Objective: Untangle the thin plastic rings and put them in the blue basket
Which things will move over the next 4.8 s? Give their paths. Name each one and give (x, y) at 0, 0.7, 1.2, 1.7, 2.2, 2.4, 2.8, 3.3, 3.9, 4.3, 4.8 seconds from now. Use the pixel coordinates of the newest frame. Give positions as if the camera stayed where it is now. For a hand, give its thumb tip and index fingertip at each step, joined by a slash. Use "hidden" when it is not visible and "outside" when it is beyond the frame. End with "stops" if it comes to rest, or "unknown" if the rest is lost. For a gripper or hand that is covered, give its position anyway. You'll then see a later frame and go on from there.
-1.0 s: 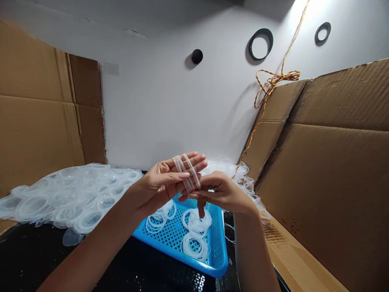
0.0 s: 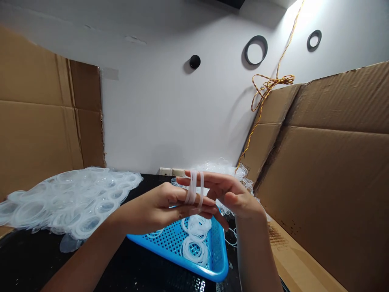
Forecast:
bunch of translucent plastic rings: (195, 189) (188, 182) (183, 181) (162, 201) (161, 205) hidden hidden hidden hidden hidden hidden
bunch of translucent plastic rings: hidden hidden hidden hidden hidden hidden (200, 223) (200, 224) (202, 226) (194, 192) (199, 186)
left hand: (201, 213)/(224, 209) (194, 202)/(202, 205) (192, 193)/(196, 204) (170, 194)/(164, 198) (165, 196)/(169, 191) (181, 214)/(188, 203) (199, 248)/(199, 240) (200, 245)/(199, 238) (205, 223)/(209, 210) (196, 181)/(197, 175) (201, 186)/(198, 176)
right hand: (226, 198)/(186, 175) (193, 180)/(188, 178) (194, 180)/(183, 182) (201, 193)/(194, 187) (200, 195)/(192, 187) (203, 196)/(194, 187) (205, 198)/(195, 188) (204, 201)/(194, 188) (204, 197)/(195, 184) (201, 193)/(195, 165) (200, 175)/(187, 170)

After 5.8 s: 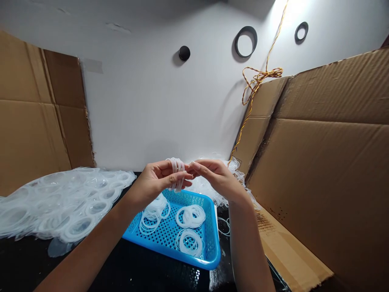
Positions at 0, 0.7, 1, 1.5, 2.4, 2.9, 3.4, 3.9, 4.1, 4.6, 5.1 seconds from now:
bunch of translucent plastic rings: (176, 174) (179, 172) (180, 169) (182, 179) (159, 162) (157, 165) (156, 169) (150, 160) stops
left hand: (187, 172)/(189, 169) (189, 179)/(198, 183) (187, 175)/(192, 177) (181, 167)/(199, 163) (160, 151)/(180, 150) (156, 153)/(180, 153) (160, 158)/(178, 157) (159, 157)/(166, 141) (157, 158)/(167, 140) (153, 157)/(167, 140) (162, 158)/(167, 140)
right hand: (189, 165)/(184, 173) (183, 163)/(169, 161) (186, 157)/(177, 159) (193, 152)/(177, 163) (157, 186)/(158, 176) (148, 185)/(148, 190) (149, 184)/(151, 190) (154, 175)/(152, 182) (155, 176)/(155, 182) (163, 169)/(154, 182) (163, 170)/(158, 181)

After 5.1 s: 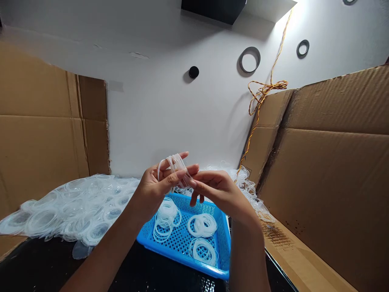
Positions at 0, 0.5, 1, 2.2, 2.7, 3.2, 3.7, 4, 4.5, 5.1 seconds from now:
bunch of translucent plastic rings: (176, 170) (182, 178) (184, 180) (184, 178) (183, 175) (182, 175) (181, 174) (180, 174) (185, 179) (185, 179)
left hand: (187, 169)/(188, 153) (196, 186)/(200, 167) (198, 188)/(202, 166) (195, 186)/(198, 161) (196, 186)/(197, 160) (196, 186)/(196, 159) (196, 188)/(193, 156) (198, 188)/(191, 155) (197, 192)/(201, 163) (196, 190)/(201, 164)
right hand: (188, 179)/(182, 189) (189, 178)/(188, 181) (194, 170)/(189, 179) (195, 171)/(188, 174) (192, 181)/(187, 182) (192, 179)/(188, 182) (193, 181)/(190, 178) (189, 183)/(188, 180) (197, 177)/(197, 182) (195, 181)/(190, 182)

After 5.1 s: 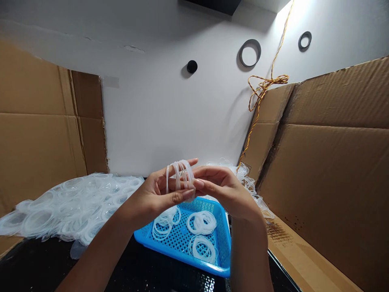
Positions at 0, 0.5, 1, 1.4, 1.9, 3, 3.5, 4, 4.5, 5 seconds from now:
bunch of translucent plastic rings: (182, 178) (176, 178) (172, 176) (173, 173) (178, 180) (173, 168) (167, 165) stops
left hand: (194, 189)/(199, 162) (154, 148)/(194, 153) (152, 147)/(189, 149) (154, 151)/(184, 148) (184, 178)/(196, 172) (183, 167)/(180, 147) (172, 158)/(169, 144) (176, 161)/(169, 142) (179, 162)/(172, 143) (179, 164)/(174, 145)
right hand: (192, 180)/(188, 180) (208, 164)/(193, 161) (175, 215)/(171, 199) (180, 201)/(166, 203) (181, 200)/(183, 216) (188, 187)/(176, 189) (183, 180)/(181, 176) (180, 176)/(180, 178) (187, 176)/(184, 178) (185, 183)/(184, 183)

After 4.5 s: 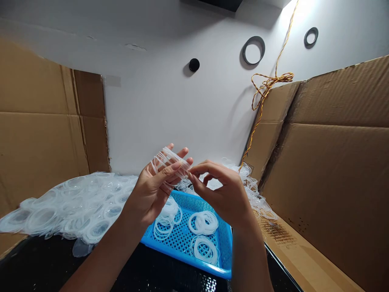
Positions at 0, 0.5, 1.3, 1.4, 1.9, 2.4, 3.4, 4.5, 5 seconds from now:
bunch of translucent plastic rings: (170, 165) (171, 165) (172, 165) (175, 168) (181, 176) (184, 175) (172, 166) (179, 172) (176, 170)
thin translucent plastic strand: hidden (188, 176) (194, 164) (197, 163) hidden hidden hidden hidden hidden
left hand: (181, 161)/(174, 142) (182, 164)/(176, 144) (193, 169)/(183, 145) (192, 169)/(190, 152) (182, 157)/(198, 157) (190, 171)/(204, 160) (190, 172)/(192, 154) (198, 189)/(200, 158) (200, 184)/(196, 155)
right hand: (189, 176)/(186, 178) (188, 183)/(187, 183) (201, 163)/(199, 164) (205, 160)/(204, 161) (221, 173)/(223, 171) (191, 179)/(190, 183) (196, 178)/(192, 179) (192, 180)/(189, 186) (191, 182)/(191, 181)

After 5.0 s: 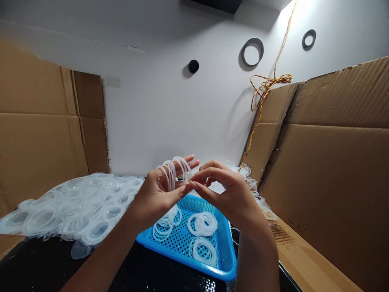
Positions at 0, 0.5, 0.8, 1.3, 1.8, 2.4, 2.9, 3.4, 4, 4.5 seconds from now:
bunch of translucent plastic rings: (174, 171) (174, 172) (174, 172) (173, 172) (172, 171) (171, 167) (176, 173) (181, 176) stops
thin translucent plastic strand: hidden hidden hidden hidden (191, 175) (201, 160) hidden hidden hidden hidden
left hand: (198, 185)/(194, 156) (197, 183)/(193, 155) (197, 183)/(193, 154) (197, 182)/(192, 153) (199, 182)/(188, 151) (192, 170)/(187, 150) (166, 150)/(189, 149) (163, 148)/(195, 151) stops
right hand: (190, 183)/(190, 182) (189, 183)/(186, 181) (190, 182)/(186, 180) (192, 183)/(186, 178) (191, 179)/(190, 180) (207, 159)/(207, 163) (218, 166)/(218, 168) (191, 178)/(188, 177) (193, 173)/(191, 173) (189, 180)/(185, 176)

